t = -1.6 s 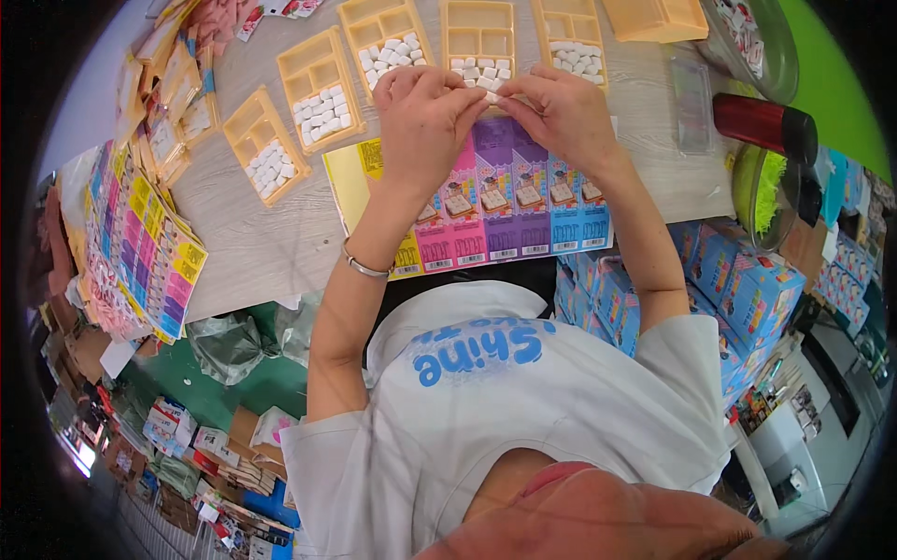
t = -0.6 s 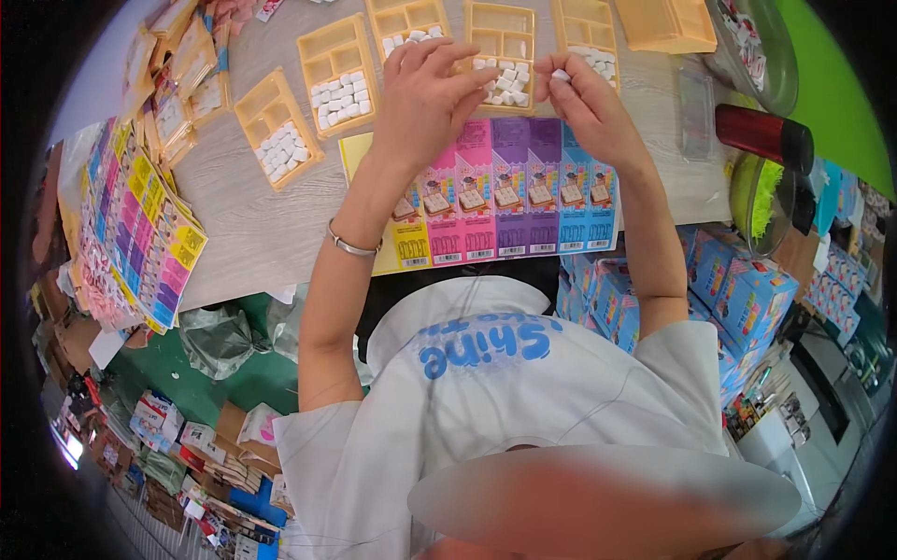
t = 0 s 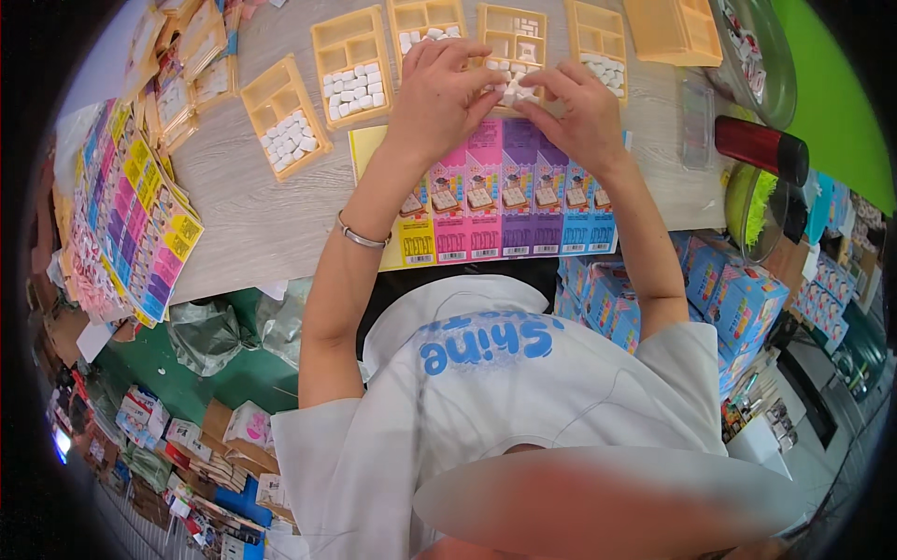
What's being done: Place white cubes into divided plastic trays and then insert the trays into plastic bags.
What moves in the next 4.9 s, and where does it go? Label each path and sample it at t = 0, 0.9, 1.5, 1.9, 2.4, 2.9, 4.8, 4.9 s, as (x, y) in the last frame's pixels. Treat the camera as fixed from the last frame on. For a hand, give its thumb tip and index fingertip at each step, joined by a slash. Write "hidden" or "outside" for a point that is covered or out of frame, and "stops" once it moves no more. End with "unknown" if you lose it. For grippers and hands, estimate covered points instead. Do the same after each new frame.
left hand: (495, 94)/(498, 81) (520, 139)/(521, 80) (519, 140)/(523, 81) (516, 141)/(517, 79) (530, 147)/(525, 77) (573, 104)/(577, 66) (585, 80)/(585, 69) (583, 78)/(582, 71)
right hand: (518, 101)/(521, 83) (540, 99)/(542, 84) (534, 92)/(543, 84) (531, 93)/(533, 87) (567, 105)/(558, 96) (647, 91)/(641, 82) (594, 87)/(598, 78) (596, 86)/(599, 76)

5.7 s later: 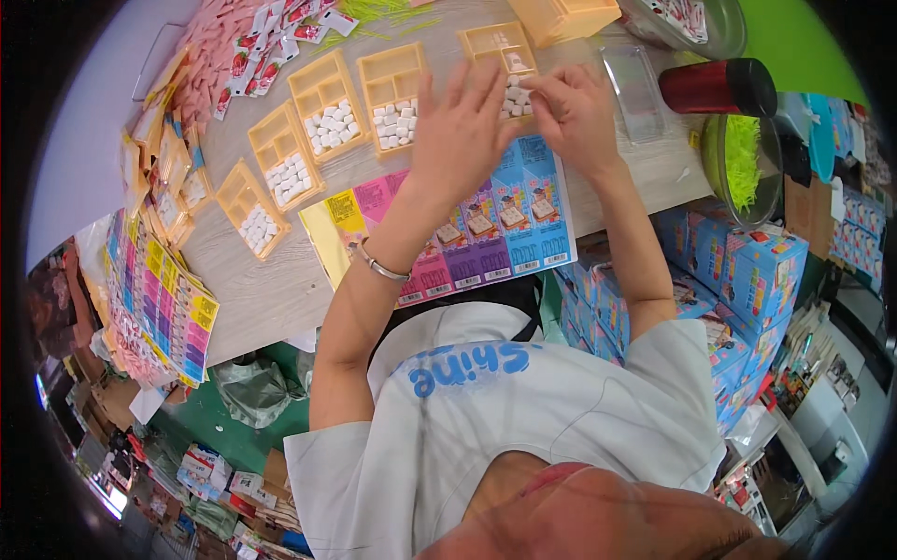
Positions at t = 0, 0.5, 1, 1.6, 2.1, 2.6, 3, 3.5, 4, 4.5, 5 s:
yellow divided plastic tray: (503, 67) (505, 65) (481, 73) (481, 73) (481, 73) (481, 73) (481, 73) (481, 73) (470, 57) (470, 72) (465, 86)
clear plastic lid: (634, 92) (634, 92) (634, 92) (634, 92) (634, 92) (634, 92) (634, 92) (634, 92) (634, 92) (632, 83) (638, 68)
left hand: (508, 116)/(500, 78) (544, 160)/(527, 90) (403, 261)/(385, 222) (413, 270)/(389, 230) (419, 274)/(394, 234) (416, 272)/(390, 231) (473, 136)/(499, 110) (495, 117)/(503, 100) (521, 133)/(516, 84) (541, 179)/(511, 100) (469, 243)/(450, 196)
right hand: (537, 94)/(529, 82) (552, 118)/(546, 100) (559, 100)/(557, 89) outside outside outside (505, 12)/(504, 4) (518, 100)/(517, 90) (595, 99)/(598, 81) (622, 111)/(630, 109) (636, 91)/(638, 92)

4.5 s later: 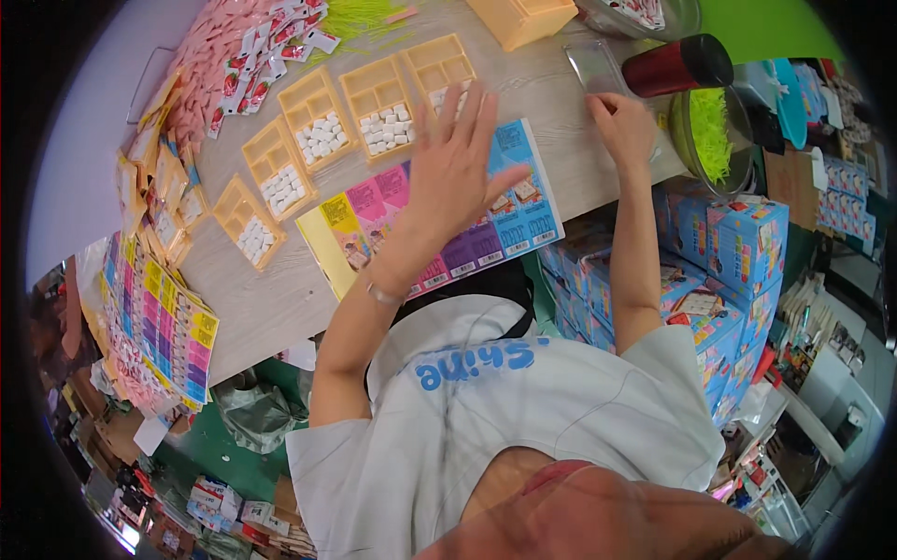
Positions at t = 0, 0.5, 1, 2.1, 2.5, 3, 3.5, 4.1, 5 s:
yellow divided plastic tray: (317, 119) (317, 119) (317, 119) (319, 130) (331, 143) (327, 157) stops
clear plastic lid: (596, 73) (600, 58) (556, 102) (590, 78) (599, 72) stops
left hand: (517, 170)/(482, 99) (456, 239)/(434, 195) (464, 232)/(446, 189) (379, 160)/(326, 124) (362, 162)/(310, 131) (299, 190)/(256, 170) (239, 244)/(220, 227) (244, 246)/(233, 229) (256, 219)/(241, 206)
right hand: (589, 101)/(597, 99) (600, 80)/(603, 82) (567, 148)/(561, 161) (522, 58)/(516, 45) outside (442, 37)/(444, 30) (441, 28)/(437, 26) (387, 66)/(392, 67) (371, 35)/(384, 30)

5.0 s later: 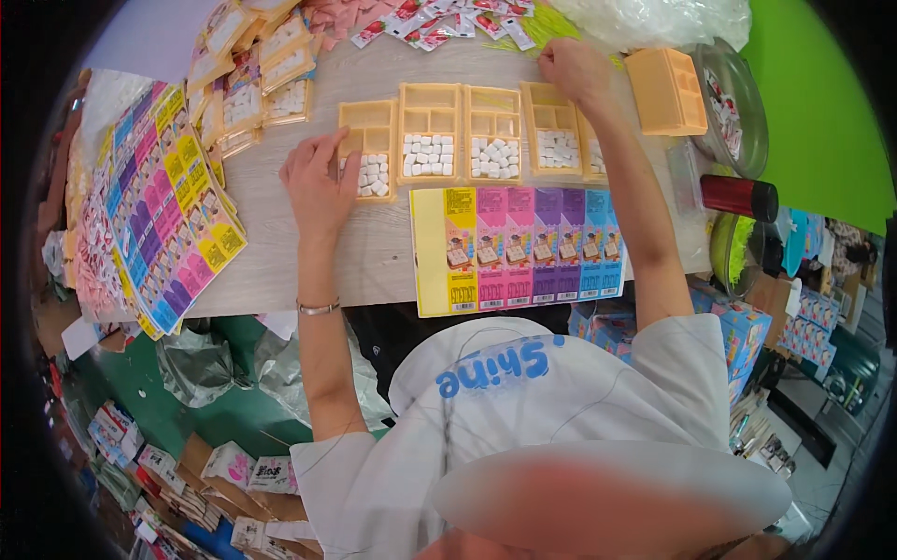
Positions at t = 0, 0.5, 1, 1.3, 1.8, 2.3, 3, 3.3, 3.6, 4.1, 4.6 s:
left hand: (355, 154)/(344, 132) (349, 145)/(345, 132) (364, 151)/(351, 127) (367, 147)/(349, 125) (376, 132)/(349, 104) (345, 31)/(326, 30) (368, 37)/(336, 30) (381, 39)/(347, 43) (373, 55)/(352, 65) (355, 117)/(353, 112) (411, 149)/(387, 102)
right hand: (545, 56)/(551, 58) (474, 64)/(478, 61) (571, 36)/(577, 37) (411, 94)/(413, 87) outside (460, 14)/(462, 3) (421, 101)/(427, 96) (397, 17)/(398, 13) (379, 4)/(392, 3) outside (512, 90)/(519, 87)

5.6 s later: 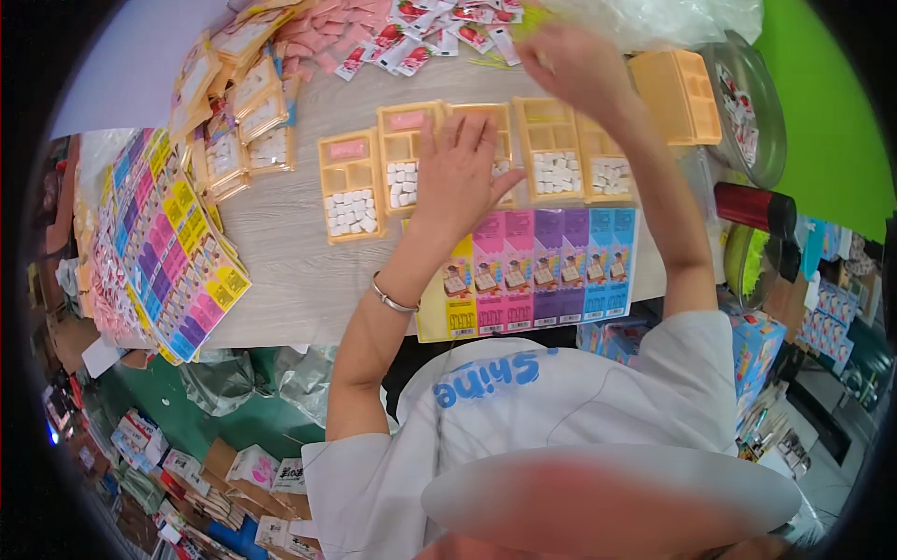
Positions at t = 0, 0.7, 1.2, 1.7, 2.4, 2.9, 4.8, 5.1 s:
yellow divided plastic tray: (551, 148) (567, 169) (555, 157) stops
pink wrapped candy: hidden hidden (505, 15) (614, 124) hidden hidden hidden hidden
strawberry-print sachet: hidden hidden hidden hidden (498, 42) (556, 54) hidden hidden
strawberry-print sachet: hidden hidden hidden hidden (474, 44) (493, 33) (553, 112) (556, 117)
left hand: (519, 175)/(490, 119) (575, 182)/(554, 122) (526, 66)/(486, 35) (571, 153)/(558, 113) (459, 40)/(468, 28) (483, 33)/(488, 32) (541, 132)/(546, 107) (545, 132)/(544, 94)
right hand: (522, 44)/(530, 40) outside outside/(518, 12) (622, 119)/(623, 115) (504, 57)/(515, 55) (555, 48)/(538, 53) (561, 113)/(568, 113) (583, 139)/(584, 130)

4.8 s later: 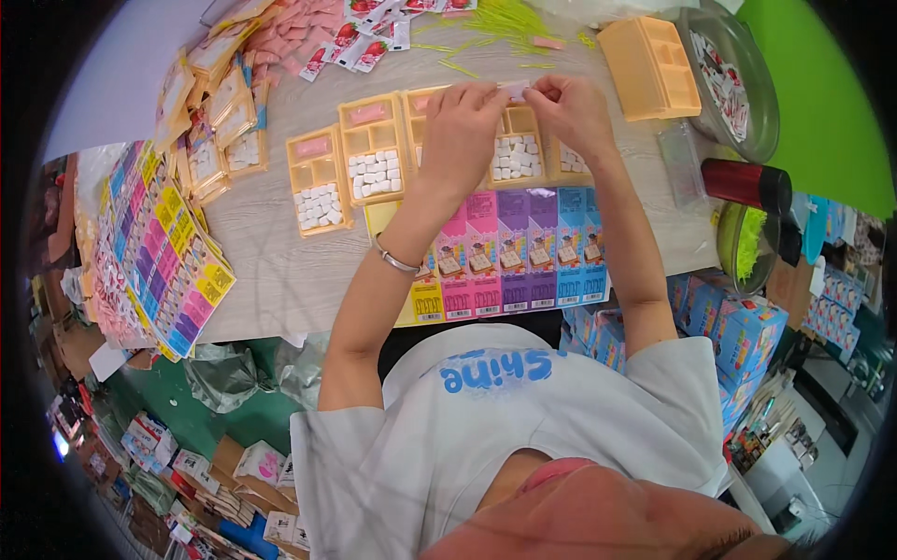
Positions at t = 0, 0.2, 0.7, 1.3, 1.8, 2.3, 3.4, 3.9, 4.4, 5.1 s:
strawberry-print sachet: (514, 92) (510, 96) (526, 112) (522, 91) (514, 97) stops
strawberry-print sachet: hidden hidden hidden hidden hidden (397, 16) (383, 120) (363, 122) stops
strawberry-print sachet: hidden hidden hidden hidden hidden hidden (373, 71) (348, 114) (323, 165) (316, 144)
left hand: (502, 113)/(505, 88) (501, 112)/(499, 73) (506, 105)/(506, 86) (500, 112)/(506, 94) (410, 34)/(388, 34) (399, 29)/(385, 22) (418, 155)/(380, 114) (398, 180)/(377, 151) (304, 163)/(311, 166) (345, 178)/(309, 140)
right hand: (526, 92)/(535, 93) (544, 116)/(542, 106) (545, 118)/(542, 94) (518, 96)/(529, 83) (478, 0)/outside outside (383, 71)/(380, 63) (405, 156)/(398, 162) (329, 162)/(343, 165) (401, 148)/(422, 134)

